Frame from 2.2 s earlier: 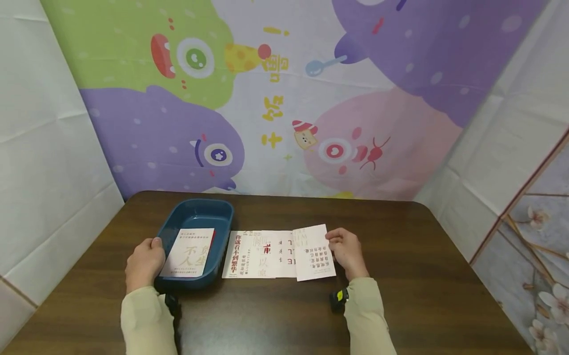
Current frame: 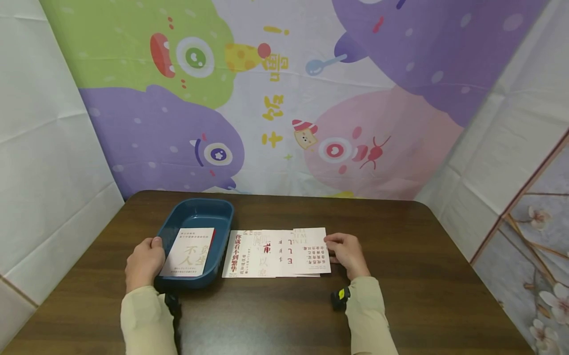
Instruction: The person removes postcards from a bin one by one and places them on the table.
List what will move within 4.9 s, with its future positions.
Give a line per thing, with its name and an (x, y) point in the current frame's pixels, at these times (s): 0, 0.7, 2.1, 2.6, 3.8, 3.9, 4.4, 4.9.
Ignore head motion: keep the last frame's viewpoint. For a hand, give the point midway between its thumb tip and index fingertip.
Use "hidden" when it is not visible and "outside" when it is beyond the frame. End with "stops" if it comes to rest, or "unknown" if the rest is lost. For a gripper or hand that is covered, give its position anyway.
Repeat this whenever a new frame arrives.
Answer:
right hand: (321, 237) (320, 235) (321, 233) (314, 237) (197, 248) (194, 250) (191, 258) (187, 258)

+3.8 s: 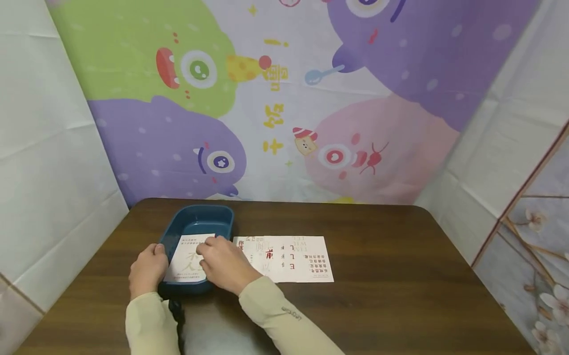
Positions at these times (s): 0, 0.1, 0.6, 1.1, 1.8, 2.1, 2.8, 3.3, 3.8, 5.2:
white postcard with large gold characters: (189, 257) (189, 257) (192, 257) (192, 254) (190, 253) (192, 248) (209, 239) (276, 243) (321, 230) (324, 256)
right hand: (201, 254) (198, 255) (194, 264) (191, 264) (192, 250) (200, 238) (228, 227) (282, 224) (328, 212) (330, 241)

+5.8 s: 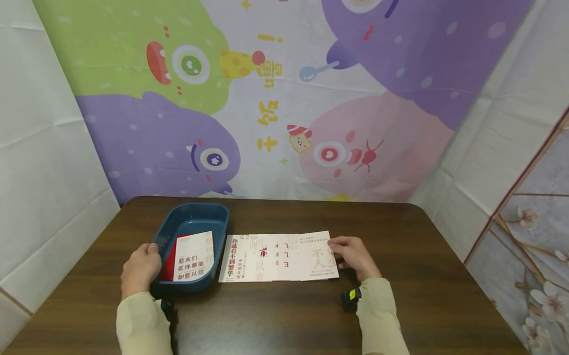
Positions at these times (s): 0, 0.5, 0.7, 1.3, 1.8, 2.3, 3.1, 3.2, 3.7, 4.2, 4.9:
white postcard with three lines of large red text: (194, 256) (194, 256) (194, 256) (194, 256) (194, 256) (194, 256) (194, 256) (194, 256) (190, 252) (191, 250) (182, 249)
right hand: (324, 240) (324, 238) (325, 237) (322, 237) (320, 240) (320, 240) (310, 231) (289, 228) (188, 257) (192, 251) (188, 243)

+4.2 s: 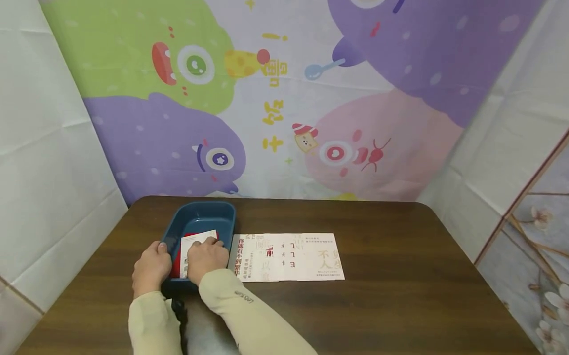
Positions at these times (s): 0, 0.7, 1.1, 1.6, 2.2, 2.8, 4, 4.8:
white postcard with three lines of large red text: (197, 251) (190, 250) (194, 241) (261, 225) (330, 221) (345, 216) (334, 254) (331, 255)
right hand: (199, 251) (194, 242) (206, 236) (272, 216) (342, 212) (356, 215) (342, 245) (340, 245)

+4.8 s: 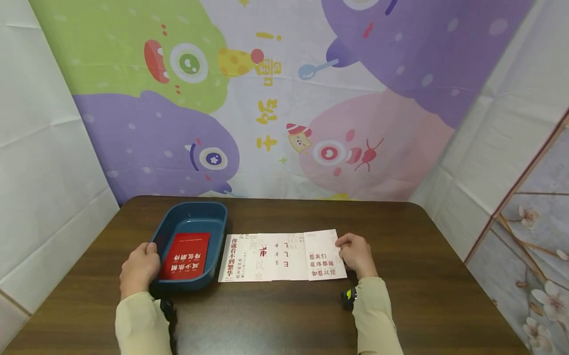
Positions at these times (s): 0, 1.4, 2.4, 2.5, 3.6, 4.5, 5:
right hand: (334, 244) (330, 241) (328, 241) (328, 241) (327, 239) (231, 235) (187, 260)

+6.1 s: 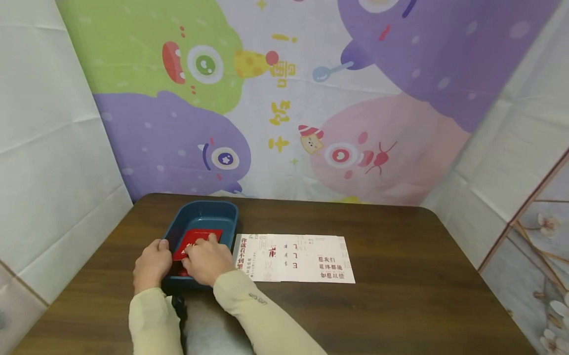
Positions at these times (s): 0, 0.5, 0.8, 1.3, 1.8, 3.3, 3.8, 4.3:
red postcard with two lines of white text: (197, 246) (199, 245) (200, 245) (198, 245) (198, 243) (312, 214) (358, 229) (352, 245)
right hand: (189, 255) (184, 247) (185, 252) (187, 251) (198, 239) (324, 209) (371, 220) (362, 239)

